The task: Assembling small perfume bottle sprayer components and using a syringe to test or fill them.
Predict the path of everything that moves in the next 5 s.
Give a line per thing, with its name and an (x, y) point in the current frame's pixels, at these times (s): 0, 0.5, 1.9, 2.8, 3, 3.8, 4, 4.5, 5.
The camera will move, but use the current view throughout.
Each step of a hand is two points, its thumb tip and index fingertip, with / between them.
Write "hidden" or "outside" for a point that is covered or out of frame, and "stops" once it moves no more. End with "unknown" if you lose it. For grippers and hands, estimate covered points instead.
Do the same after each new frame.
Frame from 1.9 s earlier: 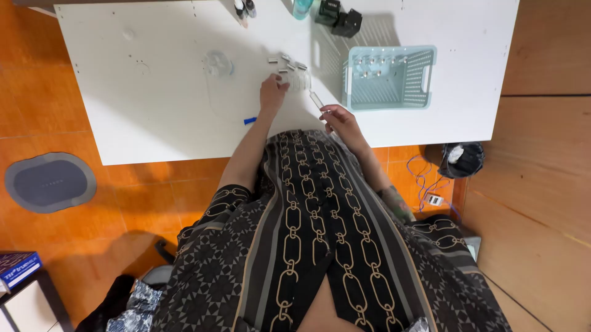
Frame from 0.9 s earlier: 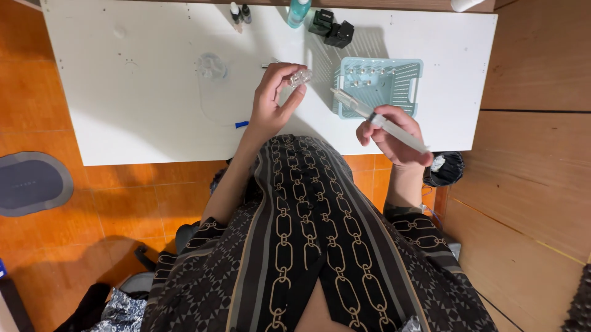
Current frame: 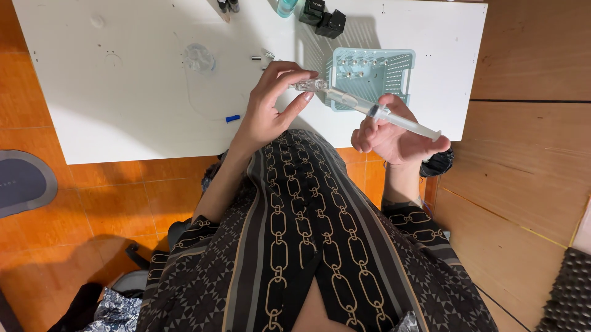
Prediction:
small clear glass perfume bottle: (309, 85) (310, 88) (313, 93) stops
left hand: (310, 92)/(313, 74) (308, 93)/(314, 77) (312, 99)/(316, 81) (311, 101)/(316, 82) stops
right hand: (447, 149)/(383, 99) (451, 139)/(384, 104) (465, 116)/(382, 95) (460, 112)/(385, 94) (460, 112)/(384, 94) (452, 110)/(382, 92) (448, 109)/(383, 93) (446, 108)/(384, 95) (443, 108)/(384, 96)

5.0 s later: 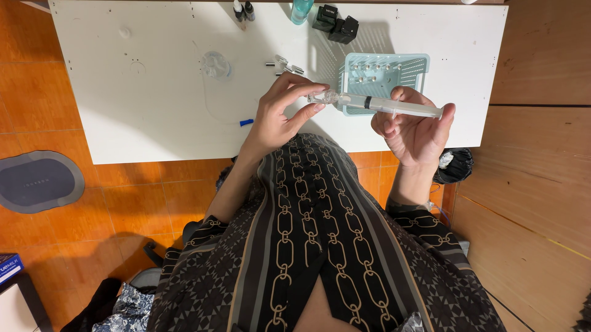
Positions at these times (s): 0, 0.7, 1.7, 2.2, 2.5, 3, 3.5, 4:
clear plastic syringe: (385, 105) (381, 105) (171, 77) (190, 65) (190, 68) (190, 70) (208, 90) (292, 112)
small clear glass perfume bottle: (322, 98) (320, 97) (290, 119) (278, 116) (279, 116) (280, 116) (255, 106) (203, 92)
left hand: (321, 105)/(325, 85) (321, 105)/(322, 86) (292, 127)/(292, 110) (281, 124)/(278, 107) (284, 125)/(279, 107) (284, 125)/(280, 106) (262, 115)/(251, 97) (209, 101)/(199, 89)
right hand: (454, 108)/(394, 97) (451, 106)/(393, 95) (242, 38)/(227, 46) (215, 45)/(208, 53) (211, 49)/(205, 54) (211, 57)/(208, 58) (249, 107)/(242, 94) (304, 127)/(298, 122)

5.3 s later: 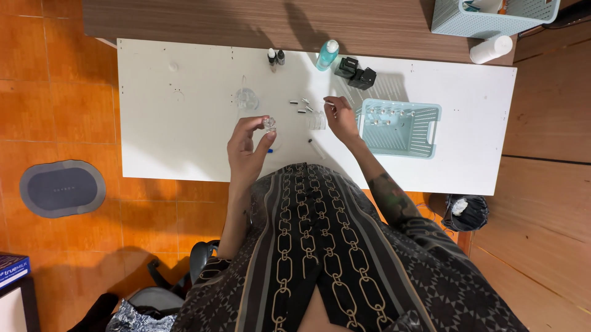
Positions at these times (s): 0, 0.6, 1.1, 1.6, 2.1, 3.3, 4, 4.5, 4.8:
small clear glass perfume bottle: (268, 124) (309, 127) (319, 131) (322, 133) (324, 135) (327, 141) stops
silver sprayer cap: (330, 102) (358, 127) (332, 145) (323, 153) (329, 148) (339, 149) (341, 149) (342, 143) (340, 144)
left hand: (274, 133)/(265, 119) (312, 138)/(307, 120) (324, 139)/(320, 121) (327, 140)/(325, 123) (329, 141)/(329, 123) (331, 148)/(331, 130) (332, 147)/(329, 131) (328, 142)/(327, 129) (331, 142)/(328, 129)
right hand: (327, 106)/(326, 100) (349, 119)/(356, 102) (335, 131)/(337, 115) (323, 146)/(326, 117) (326, 142)/(328, 121) (329, 144)/(340, 119) (328, 145)/(336, 133) (328, 139)/(339, 129) (328, 142)/(330, 122)

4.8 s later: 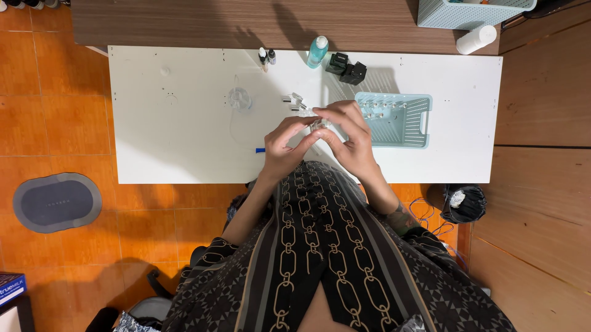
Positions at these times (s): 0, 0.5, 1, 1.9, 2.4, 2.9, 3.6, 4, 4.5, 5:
clear plastic syringe: (316, 145) (316, 145) (316, 145) (316, 145) (316, 145) (316, 145) (309, 143) (309, 139) (343, 124) (370, 108)
small clear glass perfume bottle: (316, 126) (318, 127) (329, 120) (394, 116) (393, 115) (393, 117) (393, 117) (393, 117) (393, 117) hidden
silver sprayer cap: (324, 124) (330, 126) (341, 123) (395, 115) (394, 113) (394, 116) (394, 116) (394, 116) (394, 116) hidden
thin clear tube with blue clamp: (260, 150) (260, 150) (260, 150) (260, 150) (260, 150) (260, 150) hidden hidden (280, 135) (303, 118)
left hand: (319, 132)/(315, 118) (320, 132)/(317, 120) (329, 134)/(321, 113) (286, 126)/(282, 110) (283, 121)/(282, 109) (282, 123)/(282, 111) (275, 150)/(270, 142) (278, 140)/(268, 140) (288, 124)/(290, 123) (319, 112)/(328, 107)
right hand: (315, 130)/(317, 109) (321, 131)/(322, 120) (327, 130)/(330, 117) (389, 119)/(390, 114) (389, 117)/(390, 111) (386, 118)/(395, 110) (304, 148)/(314, 139) (304, 147)/(311, 143) (345, 131)/(339, 122) (366, 111)/(365, 101)

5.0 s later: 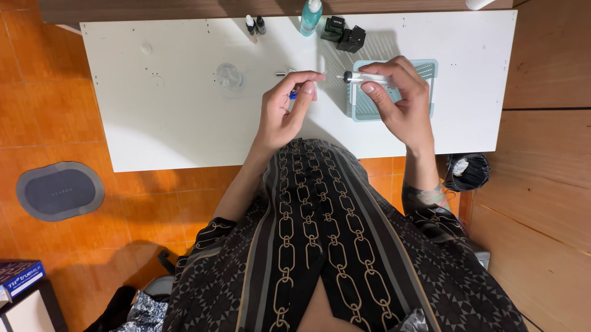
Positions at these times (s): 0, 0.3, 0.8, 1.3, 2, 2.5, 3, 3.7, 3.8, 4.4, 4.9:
clear plastic syringe: (368, 78) (364, 83) (359, 84) (358, 90) (357, 95) (367, 97) (393, 86) (400, 74) (399, 77) (396, 78) (394, 77)
thin clear tube with blue clamp: (293, 95) (298, 100) hidden hidden hidden hidden (298, 97) (298, 85) (298, 88) (298, 83) (299, 78)
left hand: (310, 87)/(320, 80) (318, 92)/(325, 86) (319, 93)/(325, 85) (326, 95)/(327, 85) (327, 98)/(329, 90) (330, 101)/(332, 88) (309, 101)/(317, 81) (300, 95)/(306, 67) (312, 103)/(305, 73) (308, 84)/(304, 69) (295, 85)/(303, 61)
right hand: (364, 82)/(362, 71) (362, 91)/(362, 75) (361, 89)/(360, 76) (359, 93)/(357, 79) (356, 99)/(355, 84) (359, 101)/(362, 84) (387, 87)/(402, 78) (414, 69)/(412, 59) (415, 70)/(412, 62) (414, 71)/(415, 68) (411, 68)/(411, 68)

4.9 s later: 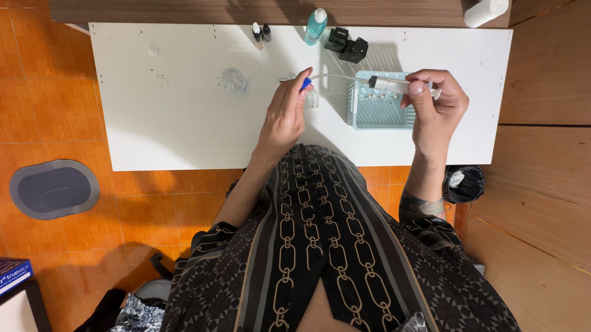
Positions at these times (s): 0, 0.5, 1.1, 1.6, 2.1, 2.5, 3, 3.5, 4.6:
clear plastic syringe: (399, 86) (402, 87) (389, 91) (352, 100) (345, 94) (336, 98) (338, 101) (337, 102) (335, 106)
thin clear tube with blue clamp: (306, 84) (310, 93) (314, 101) (287, 102) (284, 94) (281, 93) (277, 93) (277, 92) (272, 93)
left hand: (301, 91)/(310, 68) (314, 103)/(316, 70) (323, 102)/(295, 68) (335, 100)/(338, 83) (327, 92)/(332, 76) (319, 94)/(325, 81) (313, 95)/(319, 82) (312, 95)/(317, 83) (303, 98)/(309, 85)
right hand: (414, 79)/(414, 79) (418, 80)/(414, 78) (402, 87)/(402, 85) (366, 103)/(359, 93) (368, 103)/(372, 96) (363, 109)/(370, 109) (367, 113)/(374, 115) (371, 117)/(379, 118) (376, 123)/(384, 123)

